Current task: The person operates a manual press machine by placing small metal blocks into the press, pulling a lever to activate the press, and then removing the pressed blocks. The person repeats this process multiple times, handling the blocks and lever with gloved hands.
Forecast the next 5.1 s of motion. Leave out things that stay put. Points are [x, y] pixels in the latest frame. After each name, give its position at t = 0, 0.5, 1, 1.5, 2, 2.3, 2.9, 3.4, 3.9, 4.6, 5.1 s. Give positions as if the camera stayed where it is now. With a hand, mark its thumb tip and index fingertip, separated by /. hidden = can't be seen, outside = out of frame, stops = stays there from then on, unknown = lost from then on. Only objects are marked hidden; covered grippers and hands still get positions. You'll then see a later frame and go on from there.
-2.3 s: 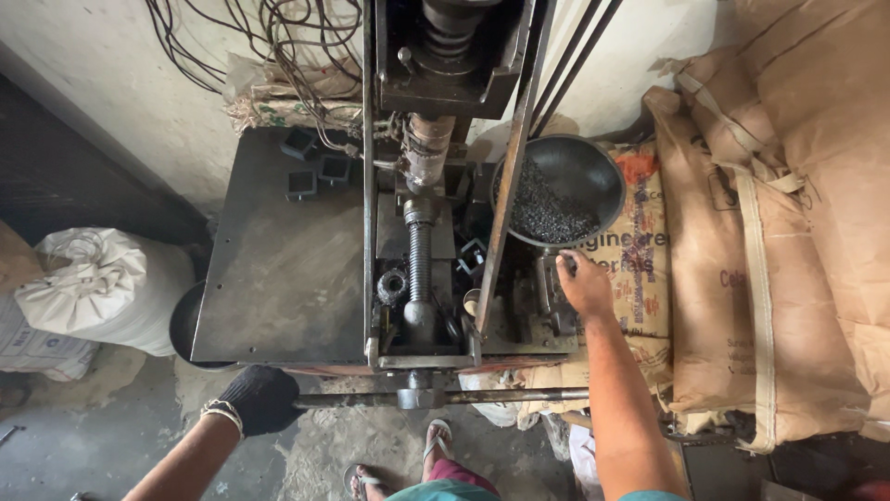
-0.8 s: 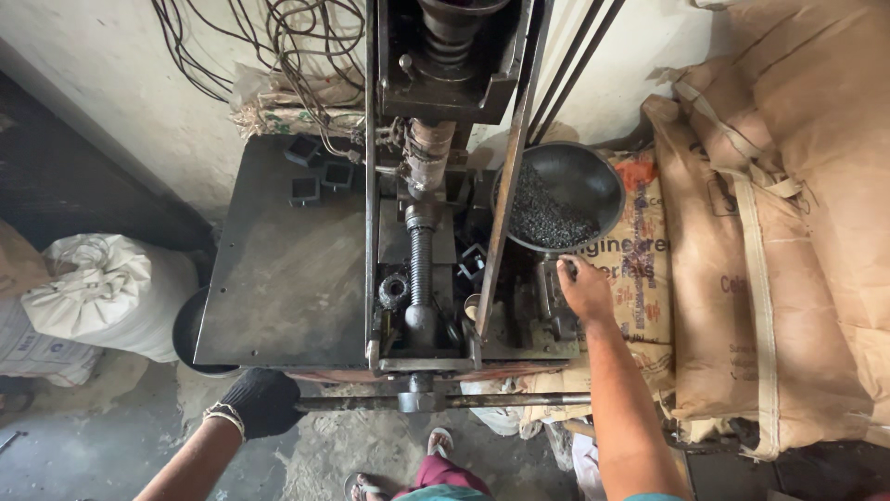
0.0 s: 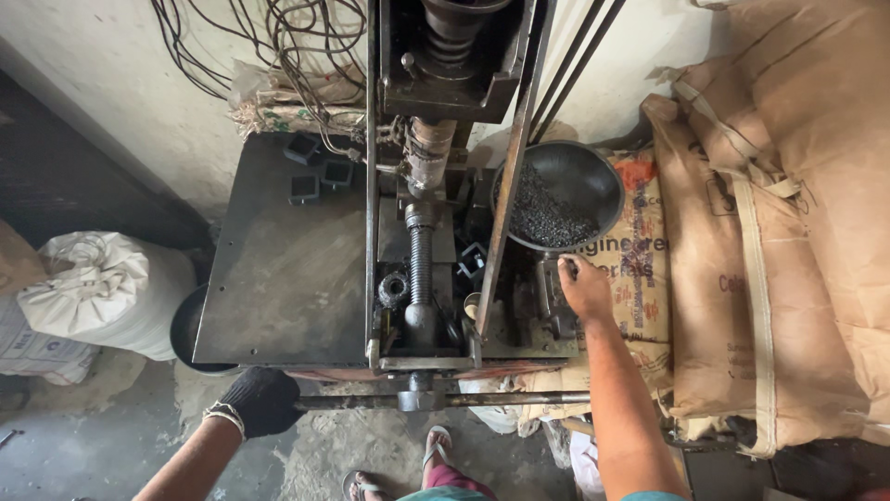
small black control lever: [570, 267] [571, 269] [571, 268] [576, 269] [579, 266] [582, 265] [595, 317] [595, 314] [588, 331] [592, 342] [586, 303]
left hand: [295, 409]/[285, 407] [297, 407]/[288, 406] [301, 411]/[288, 406] [297, 411]/[287, 407] [300, 412]/[290, 410] [300, 418]/[292, 411] [307, 398]/[298, 385] [303, 399]/[297, 385] [303, 399]/[296, 389] [308, 399]/[298, 393] [306, 402]/[297, 398]
right hand: [560, 260]/[563, 255] [561, 261]/[564, 256] [562, 260]/[564, 255] [566, 261]/[568, 257] [575, 256]/[570, 250] [581, 256]/[578, 246] [592, 309]/[591, 308] [595, 314]/[590, 304] [592, 323]/[591, 318] [596, 329]/[585, 331] [585, 302]/[592, 305]

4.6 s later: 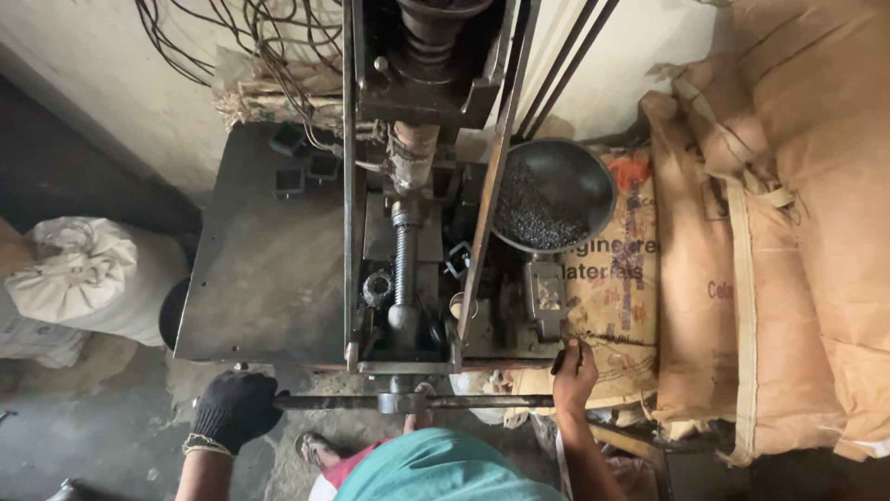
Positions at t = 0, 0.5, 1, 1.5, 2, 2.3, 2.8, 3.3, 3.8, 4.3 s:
round dark pan of black pellets: [552, 196] [552, 196] [549, 198] [561, 213] [537, 205] [528, 202] stops
long steel crossbar handle of screw clamp: [400, 402] [403, 398] [396, 410] [396, 415] [395, 413] [393, 414] [401, 420] [411, 419] [410, 421] [408, 414]
small black control lever: [570, 351] [566, 312] [575, 335] stops
left hand: [279, 401]/[270, 395] [278, 404]/[269, 399] [281, 403]/[263, 406] [280, 409]/[261, 413] [282, 407]/[262, 410] [281, 405]/[262, 410] [280, 415]/[267, 414] [284, 423]/[276, 421] [279, 425]/[275, 421] [278, 419]/[273, 413]
right hand: [574, 339]/[563, 341] [565, 311]/[572, 314] [607, 205]/[617, 205] [608, 233]/[597, 233] [586, 233]/[573, 234] [568, 229]/[569, 232] [530, 193]/[540, 181] [519, 199]/[532, 193] [561, 173]/[552, 188] [610, 153]/[601, 152]

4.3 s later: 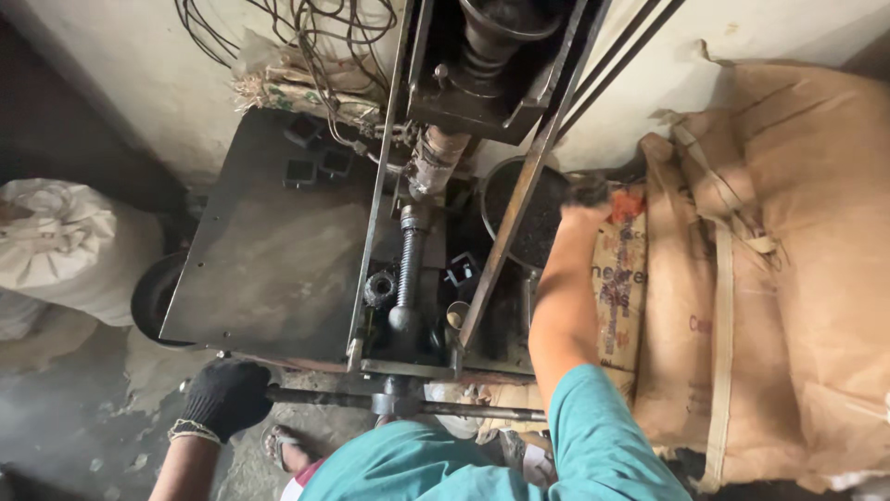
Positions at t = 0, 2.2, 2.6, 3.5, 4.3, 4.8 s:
long steel crossbar handle of screw clamp: [396, 404] [380, 375] [378, 379] [384, 388] [384, 391] [390, 385]
small black control lever: [565, 343] [565, 343] [563, 323] [561, 281] [567, 291] [567, 285]
left hand: [265, 393]/[260, 387] [248, 367]/[250, 359] [246, 371]/[246, 362] [263, 374]/[260, 368] [262, 375]/[252, 376] [263, 378]/[260, 367]
right hand: [611, 177]/[604, 175] outside outside [558, 275]/[563, 270] [566, 283]/[571, 282] [563, 277]/[569, 279]

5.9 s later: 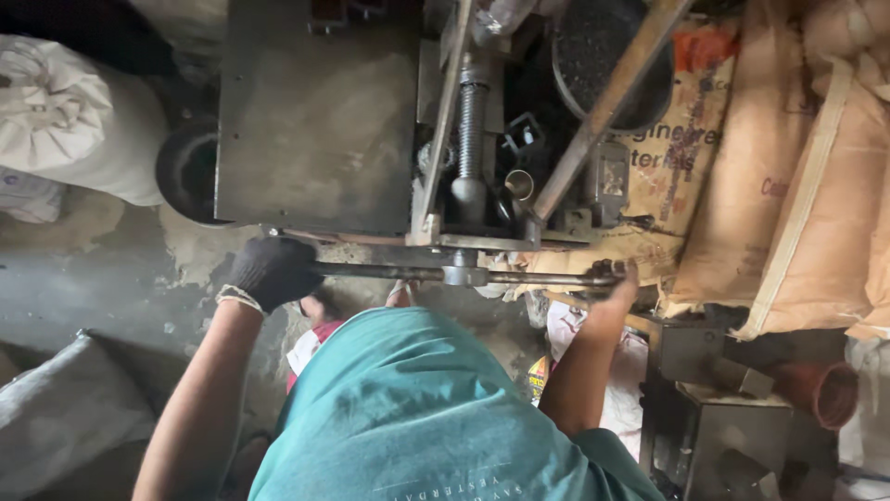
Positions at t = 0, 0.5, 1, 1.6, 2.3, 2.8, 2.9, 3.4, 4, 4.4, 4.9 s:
long steel crossbar handle of screw clamp: [464, 276] [469, 280] [458, 276] [467, 275] [471, 280] [435, 264] stops
steel mold block with guide pins: hidden hidden hidden hidden hidden hidden hidden [415, 32] [419, 28] [299, 62] [266, 81]
flat steel mold plate: hidden hidden hidden hidden hidden hidden hidden hidden hidden [323, 53] [292, 95]
left hand: [317, 276]/[305, 269] [318, 277]/[301, 268] [347, 279]/[348, 251] [263, 200]/[271, 189] [271, 207]/[279, 197] [329, 141]/[330, 129] [340, 102]/[345, 94] [424, 57]/[399, 2] [433, 38]/outside [299, 93]/[274, 32] [262, 83]/[253, 61]
right hand: [637, 256]/[623, 262] [635, 257]/[620, 269] [696, 302]/[631, 305] [344, 270]/[356, 260] [620, 271]/[610, 261] [473, 224]/[495, 211] [423, 190]/[433, 172] [435, 179]/[436, 170] [443, 172]/[449, 167] [397, 198]/[404, 179] [269, 128]/[330, 79]

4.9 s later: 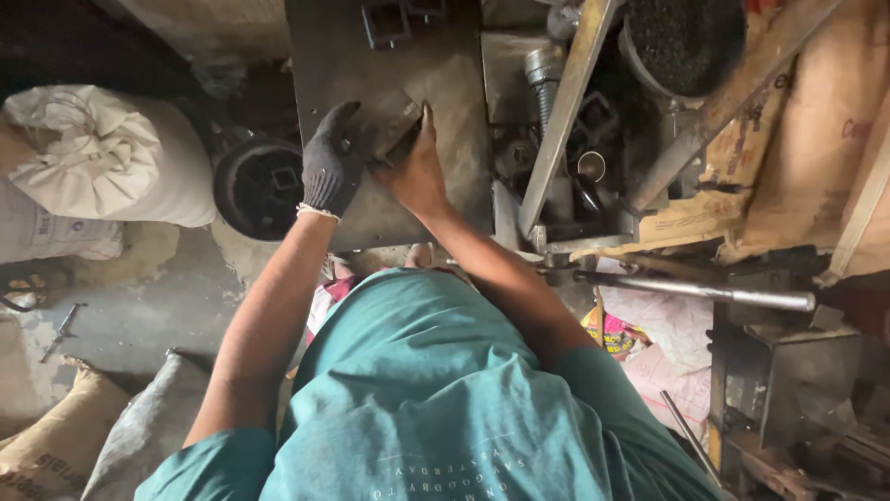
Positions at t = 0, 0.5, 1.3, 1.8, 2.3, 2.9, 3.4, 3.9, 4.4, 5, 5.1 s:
steel mold block with guide pins: [373, 125] [388, 130] [399, 122] [399, 122] [399, 122] [391, 135] [465, 149] [441, 186] [424, 173] [375, 165] [375, 162]
flat steel mold plate: [403, 135] [438, 188] [471, 123] [512, 59] stops
left hand: [369, 128]/[353, 104] [374, 128]/[362, 100] [466, 139]/[465, 119] [508, 61]/[515, 42] [388, 166]/[359, 124] [387, 117]/[392, 97] [459, 206]/[478, 108] [448, 216]/[476, 155] [457, 213]/[471, 164] [379, 206]/[368, 125] [375, 204]/[365, 125]
right hand: [372, 167]/[426, 105] [410, 214]/[464, 150] [576, 193]/[582, 186] [572, 194]/[576, 188] [568, 193]/[573, 188] [572, 193]/[577, 190] [575, 191]/[582, 188] [576, 188]/[583, 185] [576, 191]/[583, 188] [452, 205]/[451, 204] [435, 179]/[432, 179]

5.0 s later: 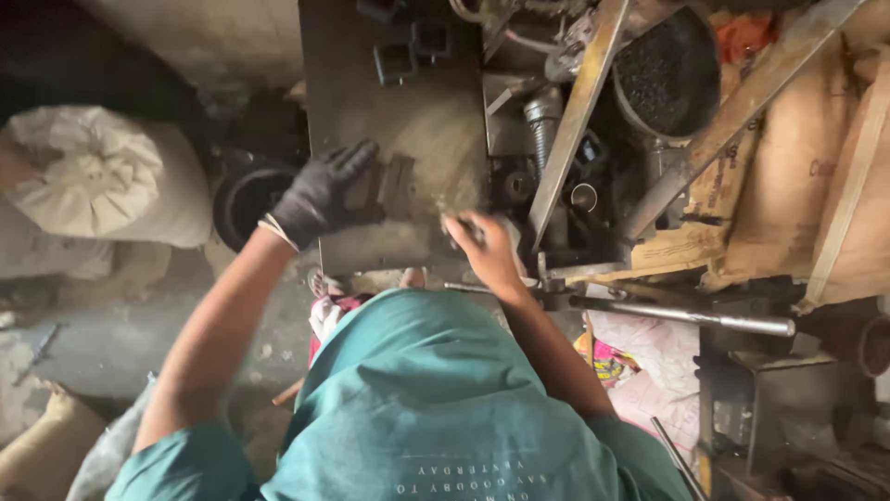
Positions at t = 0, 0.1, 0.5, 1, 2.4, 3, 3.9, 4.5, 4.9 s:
steel mold block with guide pins: [381, 184] [381, 181] [398, 194] [386, 176] [388, 179] [389, 180] [379, 178] [381, 172] [399, 170]
flat steel mold plate: [503, 97] [503, 97] [503, 97] [503, 97] [503, 97] [503, 97] [500, 123] [417, 180] [418, 184]
black square plastic frame: hidden hidden [423, 198] [452, 186] [418, 37] [422, 27] stops
left hand: [383, 223]/[376, 146] [378, 221]/[373, 146] [409, 226]/[422, 151] [394, 158]/[381, 115] [375, 149]/[369, 129] [393, 147]/[387, 126] [487, 154]/[484, 141] [365, 156]/[354, 142] [402, 158]/[395, 154]
right hand: [451, 225]/[450, 224] [436, 201]/[432, 201] [422, 178]/[418, 186] [481, 191]/[468, 191] [418, 75]/[424, 46] [542, 224]/[545, 213] [505, 242]/[507, 217] [420, 188]/[418, 181] [425, 198]/[415, 185]

